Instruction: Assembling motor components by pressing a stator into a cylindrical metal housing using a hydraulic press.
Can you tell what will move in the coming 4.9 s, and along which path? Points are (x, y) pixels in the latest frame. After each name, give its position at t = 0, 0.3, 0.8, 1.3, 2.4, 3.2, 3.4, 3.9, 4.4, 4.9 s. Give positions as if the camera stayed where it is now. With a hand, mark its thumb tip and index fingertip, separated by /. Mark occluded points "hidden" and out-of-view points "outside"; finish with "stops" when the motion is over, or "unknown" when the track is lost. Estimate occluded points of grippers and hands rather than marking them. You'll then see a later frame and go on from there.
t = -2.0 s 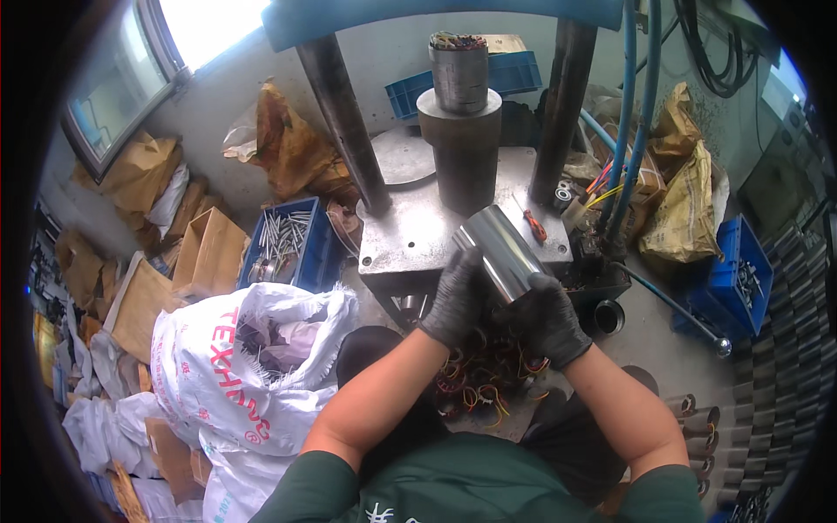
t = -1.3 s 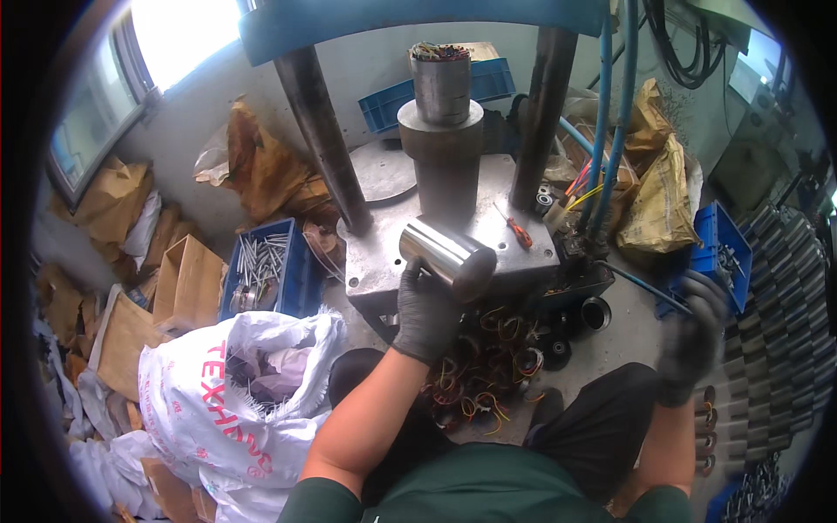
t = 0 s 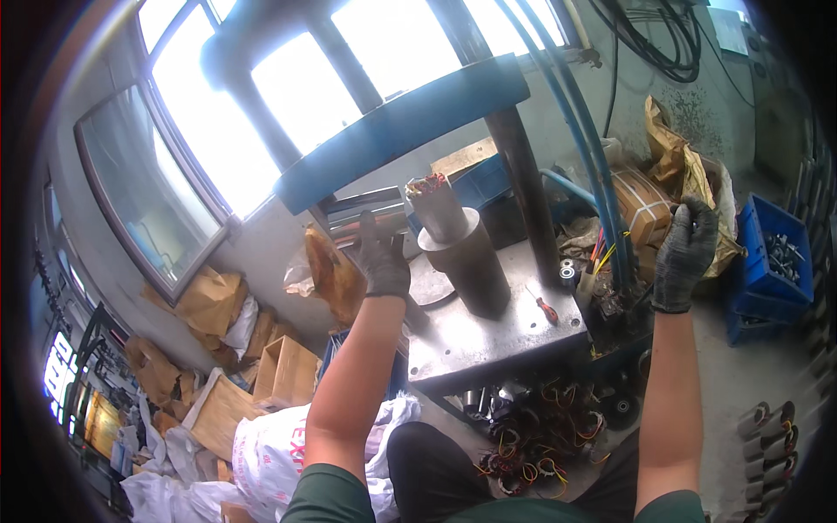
shiny steel cylindrical housing: (365, 218) (380, 194) (394, 181) (400, 163) (408, 158) (419, 164) (422, 162) (423, 158) (422, 159) (424, 167)
press lever with chrome ball knob: (659, 255) (654, 264) (652, 262) (660, 284) (677, 288) (671, 334) (675, 351) stops
left hand: (368, 216)/(370, 217) (380, 186)/(379, 188) (393, 170)/(390, 176) (406, 154)/(390, 156) (420, 152)/(399, 151) (448, 196)/(422, 185) (447, 198)/(422, 187) (454, 197)/(425, 185) (456, 196)/(423, 183) (430, 189)/(425, 183)
right hand: (682, 208)/(685, 198) (676, 205)/(677, 201) (679, 204)/(677, 199) (680, 205)/(674, 193) (664, 227)/(662, 222) (688, 353)/(677, 342) (690, 408)/(685, 401) (677, 420)/(689, 419) (680, 417)/(694, 417) (680, 421)/(683, 416)

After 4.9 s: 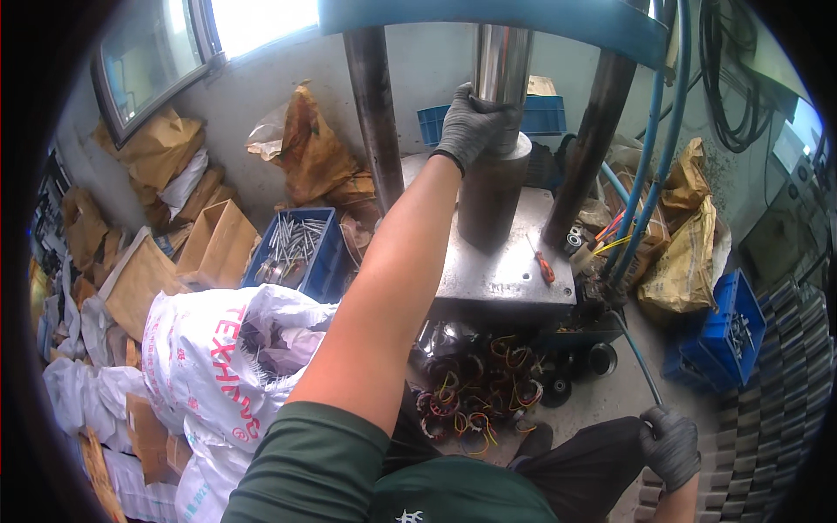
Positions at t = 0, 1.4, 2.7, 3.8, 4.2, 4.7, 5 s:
shiny steel cylindrical housing: (501, 67) (504, 73) (500, 92) (496, 100) stops
press lever with chrome ball knob: (641, 363) (642, 369) (643, 367) (645, 362) (645, 361) (646, 356) (669, 327)
left hand: (499, 91)/(487, 83) (495, 88)/(496, 77) (517, 112)/(485, 87) (514, 120)/(484, 102) stops
right hand: (644, 427)/(647, 424) (640, 428)/(648, 429) (645, 426)/(649, 419) (659, 417)/(655, 404) (658, 418)/(653, 407) (667, 408)/(662, 394) (711, 318)/(709, 310)

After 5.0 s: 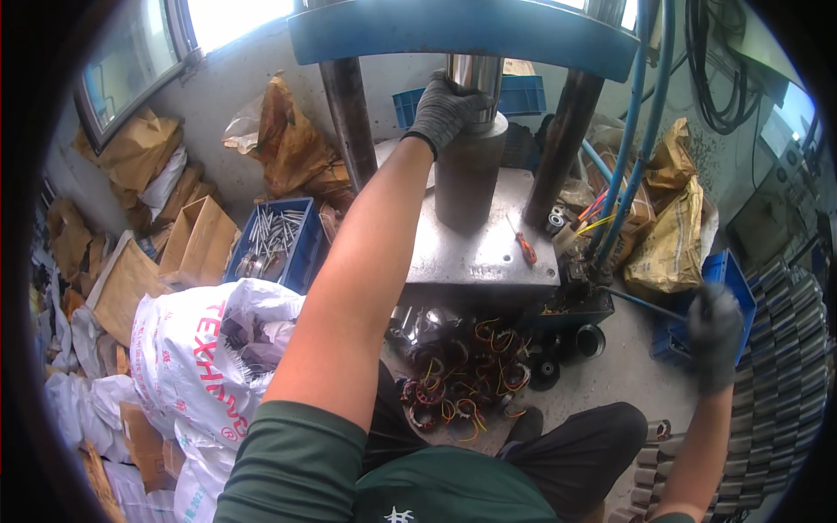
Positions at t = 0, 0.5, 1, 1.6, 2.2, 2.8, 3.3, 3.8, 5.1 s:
shiny steel cylindrical housing: (473, 81) (476, 84) (437, 228) (442, 224) (389, 204) (428, 204) (529, 298) (609, 392) (602, 502)
dull gray metal support sleeve: hidden hidden hidden (467, 253) (484, 152) (483, 97) stops
press lever with chrome ball knob: (659, 309) (661, 260) (660, 294) (656, 333) stops
left hand: (495, 103)/(463, 82) (496, 108)/(467, 91) (445, 230)/(440, 215) (445, 220)/(443, 219) (400, 202)/(397, 201) (444, 212)/(430, 201) (519, 316)/(525, 259) (475, 286)/(465, 246) (429, 227)/(431, 218)
right hand: (703, 300)/(701, 291) (685, 177)/(706, 160) (696, 271)/(700, 249) (467, 266)/(474, 212) (496, 186)/(513, 152) (480, 117)/(519, 93) (555, 300)/(543, 284) (600, 412)/(600, 408) (606, 497)/(601, 498)

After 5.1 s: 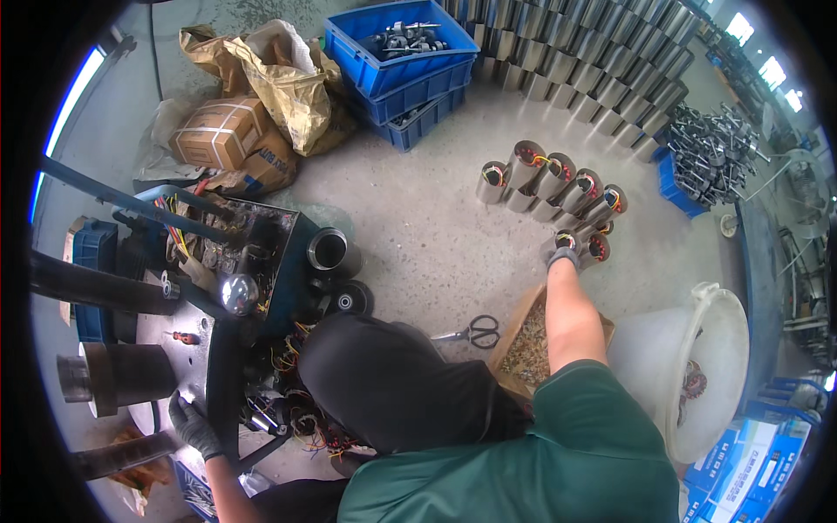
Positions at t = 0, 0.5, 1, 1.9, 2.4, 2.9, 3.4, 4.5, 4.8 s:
shiny steel cylindrical housing: (561, 247) (563, 244) (557, 250) (476, 194) stops
wound stator with colored wires: hidden hidden hidden hidden hidden hidden (343, 421) (196, 408) (191, 408)
left hand: (182, 400)/(177, 392) (182, 407)/(175, 400) (187, 401)/(178, 395) (186, 398)/(177, 394) (197, 390)/(189, 386) (208, 398)/(198, 384) (206, 399)/(195, 384) (216, 413)/(161, 419) (219, 429)/(169, 407)
right hand: (557, 242)/(556, 247) (567, 243)/(566, 245) (578, 236)/(571, 241) (600, 243)/(597, 250) (495, 205)/(490, 199) (330, 386)/(324, 376) (334, 424)/(330, 406) (203, 398)/(182, 370) (190, 394)/(180, 370)

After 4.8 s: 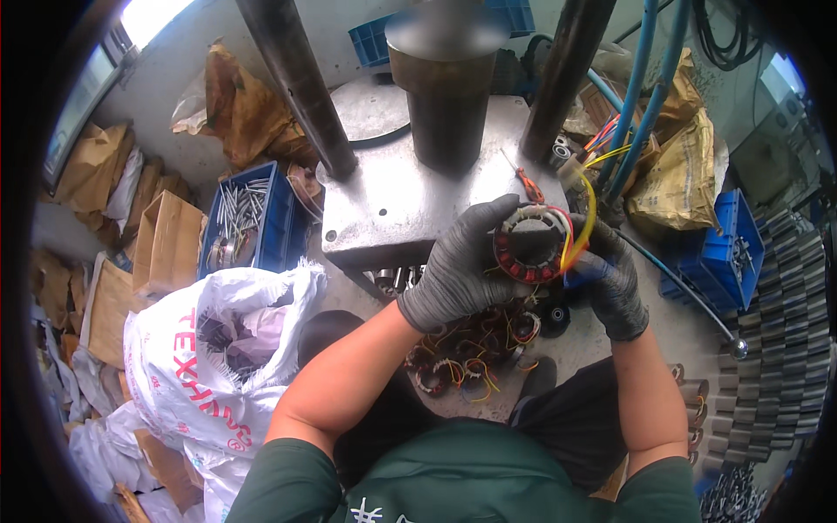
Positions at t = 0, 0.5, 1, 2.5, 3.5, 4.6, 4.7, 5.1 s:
wound stator with colored wires: (534, 245) (531, 239) (544, 227) (537, 253) (543, 259) outside outside outside
left hand: (528, 290)/(513, 204) (503, 236)/(517, 224) (513, 238)/(516, 240) (530, 268)/(524, 231) (528, 308)/(523, 216) outside outside outside
right hand: (576, 255)/(565, 220) (563, 251)/(559, 224) (576, 228)/(562, 209) (538, 276)/(531, 224) (579, 224)/(528, 233) (529, 215)/(507, 217) stops

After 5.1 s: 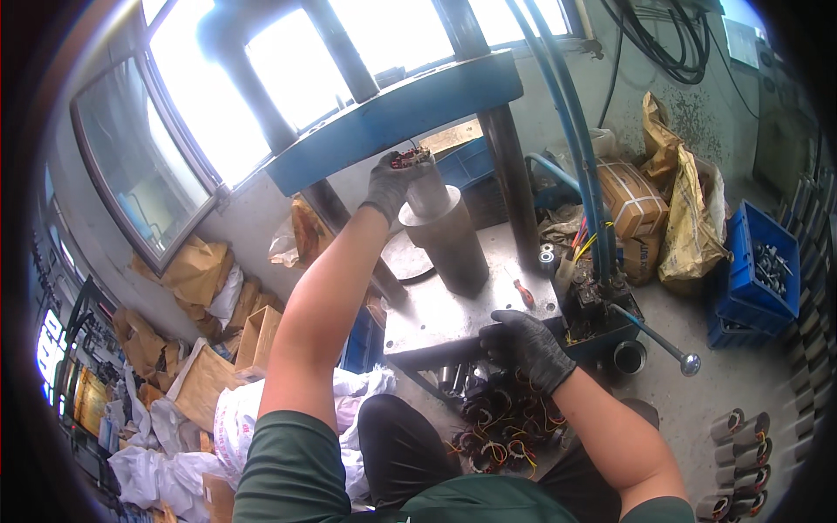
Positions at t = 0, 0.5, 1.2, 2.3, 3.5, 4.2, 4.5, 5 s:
shiny steel cylindrical housing: hidden hidden hidden (425, 486) (490, 322) (456, 315) (443, 317) (436, 315)
press lever with chrome ball knob: (651, 333) (651, 333) (651, 333) (651, 333) (651, 333) (651, 333) (648, 329) (647, 271)
left hand: (431, 163)/(412, 155) (433, 167)/(418, 161) (384, 229)/(375, 219) (417, 463)/(418, 460) (460, 318)/(451, 292) (432, 315)/(463, 301) (404, 320)/(454, 304) (399, 319)/(449, 308)
right hand: (499, 312)/(491, 319) (503, 315)/(496, 323) (542, 314)/(532, 307) (594, 313)/(583, 289) (515, 332)/(491, 331) (538, 351)/(526, 328) (691, 354)/(696, 331) (677, 209)/(691, 190)

